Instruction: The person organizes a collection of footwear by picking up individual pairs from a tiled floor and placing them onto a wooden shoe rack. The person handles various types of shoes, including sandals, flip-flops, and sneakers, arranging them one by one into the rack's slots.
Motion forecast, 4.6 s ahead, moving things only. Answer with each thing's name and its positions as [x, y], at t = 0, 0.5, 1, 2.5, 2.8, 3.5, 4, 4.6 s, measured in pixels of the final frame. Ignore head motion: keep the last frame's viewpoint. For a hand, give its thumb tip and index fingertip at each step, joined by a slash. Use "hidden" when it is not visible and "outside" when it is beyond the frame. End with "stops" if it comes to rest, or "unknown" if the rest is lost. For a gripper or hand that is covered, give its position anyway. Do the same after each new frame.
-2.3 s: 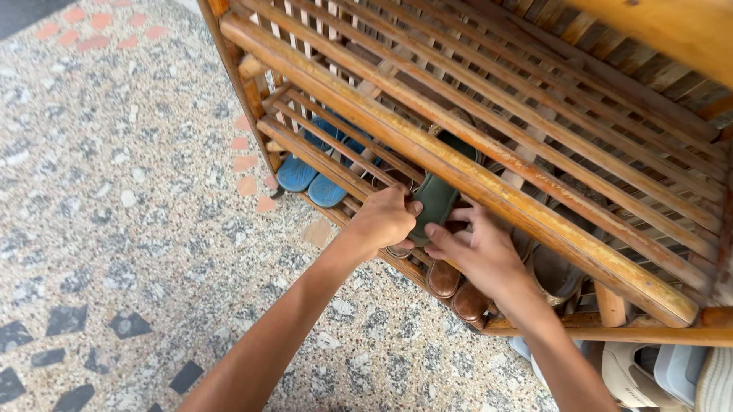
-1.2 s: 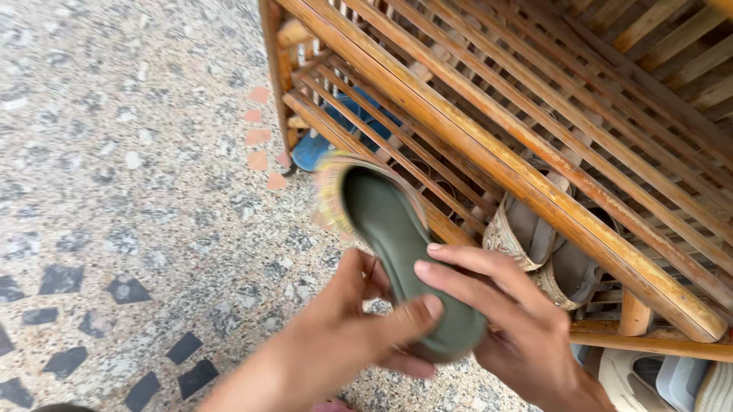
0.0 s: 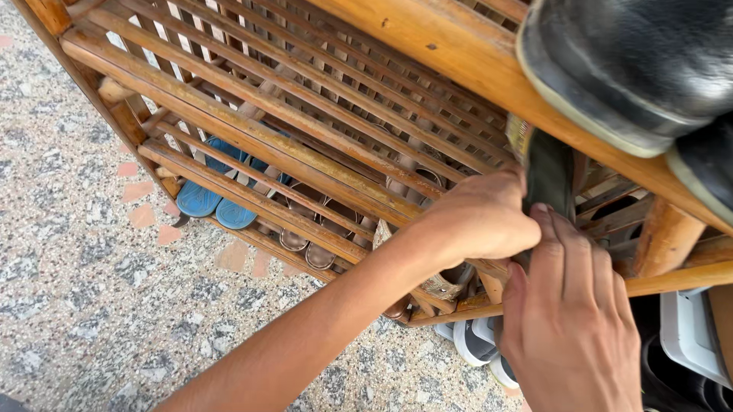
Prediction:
embroidered mule with green insole: [550, 181] [561, 175] [572, 182] stops
left hand: [527, 220]/[517, 202] [507, 227]/[515, 223] [283, 226]/[289, 223] unknown
right hand: [515, 269]/[544, 216] [522, 277]/[521, 215] [307, 246]/[287, 220] outside outside outside outside outside

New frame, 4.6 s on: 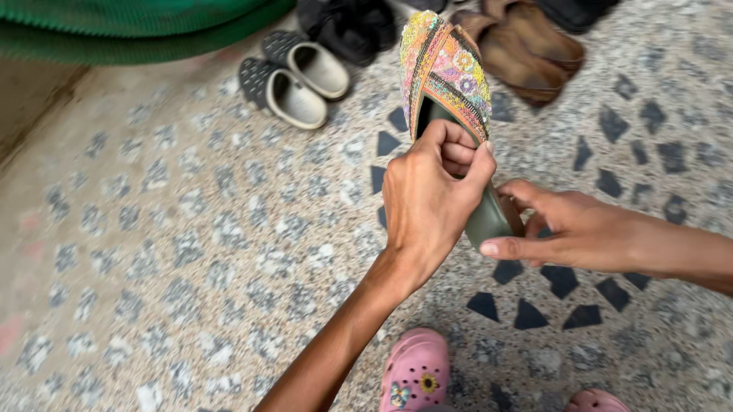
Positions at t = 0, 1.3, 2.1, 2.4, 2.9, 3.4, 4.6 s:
left hand: [489, 148]/[470, 147] outside unknown
right hand: [487, 246]/[493, 207] outside unknown

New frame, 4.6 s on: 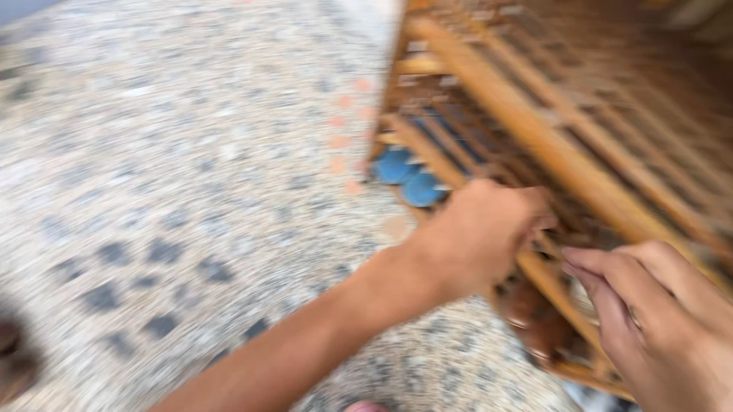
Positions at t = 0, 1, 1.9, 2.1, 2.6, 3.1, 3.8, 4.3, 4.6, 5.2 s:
dark grey clog with white rim: hidden outside outside outside outside outside outside outside outside [250, 147]
left hand: [525, 229]/[539, 222] outside outside outside outside outside outside outside outside [238, 227]/[243, 129]
right hand: [583, 268]/[578, 251] outside outside outside outside outside outside outside outside [356, 266]/[373, 229]

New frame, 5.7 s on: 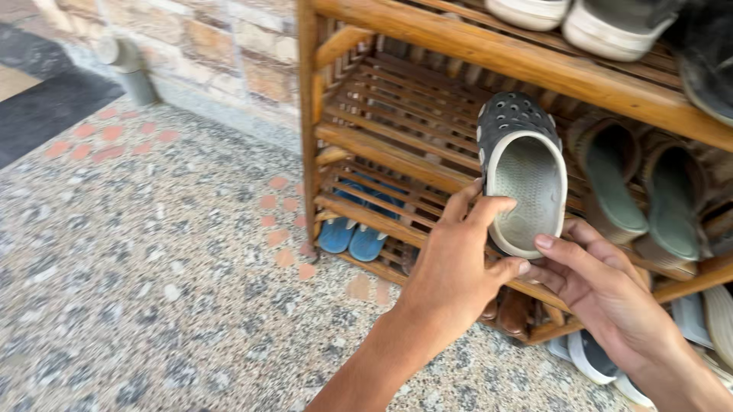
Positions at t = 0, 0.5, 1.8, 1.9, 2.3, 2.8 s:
dark grey clog with white rim: [521, 174] [574, 148] [558, 133] [564, 131] [543, 130] hidden
left hand: [530, 270]/[509, 201] [558, 219]/[543, 194] [529, 177]/[533, 142] [527, 183]/[536, 137] [449, 178]/[452, 173] outside
right hand: [551, 238]/[534, 229] [577, 198]/[581, 184] [546, 197]/[555, 185] [552, 196]/[569, 166] [455, 164]/[454, 171] outside

